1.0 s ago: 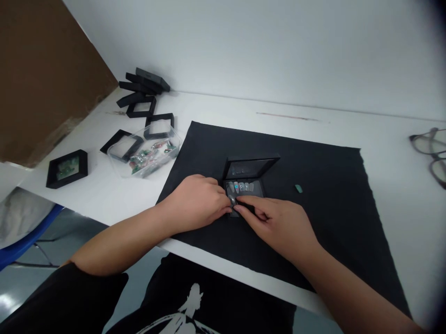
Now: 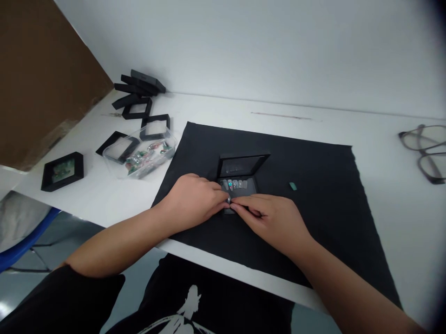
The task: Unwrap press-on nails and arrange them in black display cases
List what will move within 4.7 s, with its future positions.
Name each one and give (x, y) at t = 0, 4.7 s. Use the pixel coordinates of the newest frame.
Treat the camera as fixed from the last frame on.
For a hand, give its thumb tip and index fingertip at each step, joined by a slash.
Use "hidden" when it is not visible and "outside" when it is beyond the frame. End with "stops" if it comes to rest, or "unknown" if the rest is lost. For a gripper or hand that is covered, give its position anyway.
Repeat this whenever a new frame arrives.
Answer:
left hand: (227, 204)/(224, 198) (149, 126)/(123, 100)

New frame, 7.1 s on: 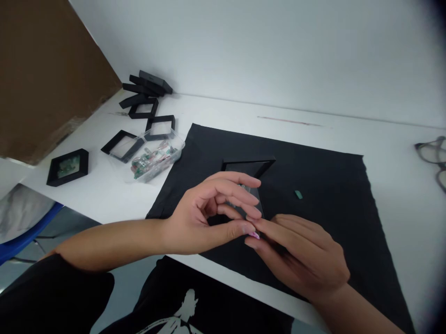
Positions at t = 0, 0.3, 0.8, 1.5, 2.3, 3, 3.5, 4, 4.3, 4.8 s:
pink patterned press-on nail: (254, 235) (252, 230) (253, 226) (254, 221) (253, 213) (257, 213) (255, 211) (251, 212) (251, 210) (252, 217)
left hand: (251, 232)/(260, 208) (248, 229)/(256, 211) (255, 267)/(294, 230) (255, 229)/(253, 227) (250, 218)/(248, 215) (248, 220)/(256, 215) (244, 219)/(253, 214) (243, 218)/(248, 214) (243, 217)/(247, 213) (243, 219)/(247, 218)
right hand: (251, 230)/(249, 225) (253, 226)/(251, 226) (256, 229)/(254, 236) (259, 219)/(262, 230) (256, 216)/(256, 225) (258, 216)/(257, 224) (258, 213)/(257, 223) (258, 214)/(257, 221) (255, 213)/(253, 215) (254, 213)/(257, 205)

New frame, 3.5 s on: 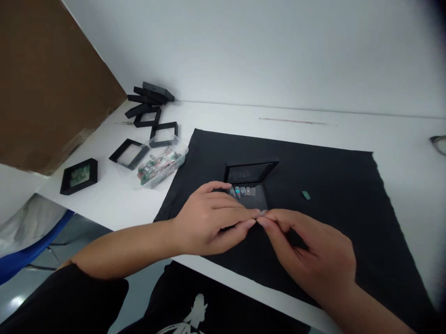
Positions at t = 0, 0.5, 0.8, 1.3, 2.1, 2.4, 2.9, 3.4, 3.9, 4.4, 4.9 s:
pink patterned press-on nail: (261, 213) (258, 214) (257, 213) (258, 220) (261, 233) (264, 246) (262, 238) (280, 216) (248, 212) (252, 212) (248, 210)
left hand: (251, 222)/(260, 217) (250, 221)/(255, 217) (250, 220)/(254, 216) (250, 222)/(254, 221) (260, 227)/(259, 237) (262, 239)/(258, 248) (266, 229)/(259, 245) (240, 205)/(210, 246) (244, 247)/(203, 272) (242, 265)/(208, 276) (239, 268)/(209, 269)
right hand: (265, 215)/(265, 226) (265, 216)/(264, 224) (262, 216)/(260, 218) (261, 215)/(263, 207) (259, 232)/(253, 224) (255, 245)/(253, 221) (254, 243)/(249, 222) (269, 219)/(270, 204) (247, 215)/(244, 204) (252, 216)/(256, 211) (252, 212)/(252, 213)

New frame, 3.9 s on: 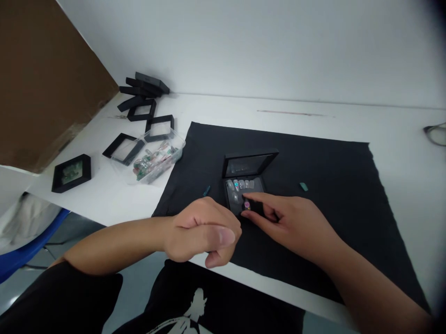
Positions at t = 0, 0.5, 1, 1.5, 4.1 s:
left hand: (245, 238)/(203, 265) (243, 256)/(209, 268) (239, 259)/(208, 261) (231, 265)/(204, 262) (157, 155)/(174, 149)
right hand: (246, 208)/(242, 197) (250, 208)/(254, 203) (250, 205)/(251, 206) (248, 205)/(249, 205) unknown

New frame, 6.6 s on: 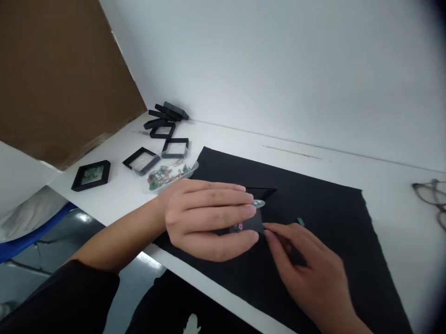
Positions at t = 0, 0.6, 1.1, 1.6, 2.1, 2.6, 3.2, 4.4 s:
silver pointed press-on nail: hidden (252, 214) (266, 254) (263, 250) (263, 253) (268, 254) (267, 258) (253, 229)
right hand: (271, 233)/(264, 228) (279, 238)/(275, 224) (269, 243)/(262, 238) (268, 250)/(257, 243) (271, 252)/(264, 248) (267, 248)/(256, 251) (267, 250)/(261, 249) (255, 231)/(254, 240)

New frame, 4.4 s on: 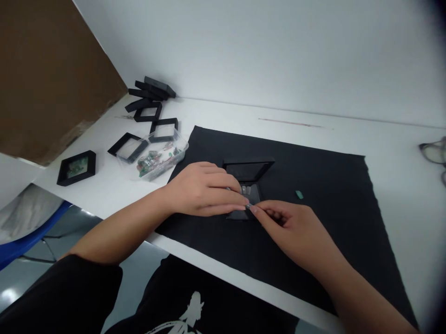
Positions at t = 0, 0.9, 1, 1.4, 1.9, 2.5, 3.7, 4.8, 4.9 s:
pale translucent press-on nail: hidden hidden hidden hidden hidden hidden (142, 130) (147, 129) (156, 126)
left hand: (242, 210)/(246, 202) (237, 198)/(255, 189) (237, 200)/(254, 192) (236, 201)/(255, 198) (172, 140)/(172, 140) (151, 168)/(166, 163) (146, 131)/(148, 113) (148, 128)/(152, 113) (156, 136)/(159, 119)
right hand: (251, 207)/(250, 216) (251, 209)/(247, 208) (250, 208)/(249, 209) (252, 199)/(259, 217) (264, 211)/(259, 208) (260, 209)/(266, 203) (260, 211)/(265, 202) (258, 205)/(261, 203) (259, 206)/(261, 203)

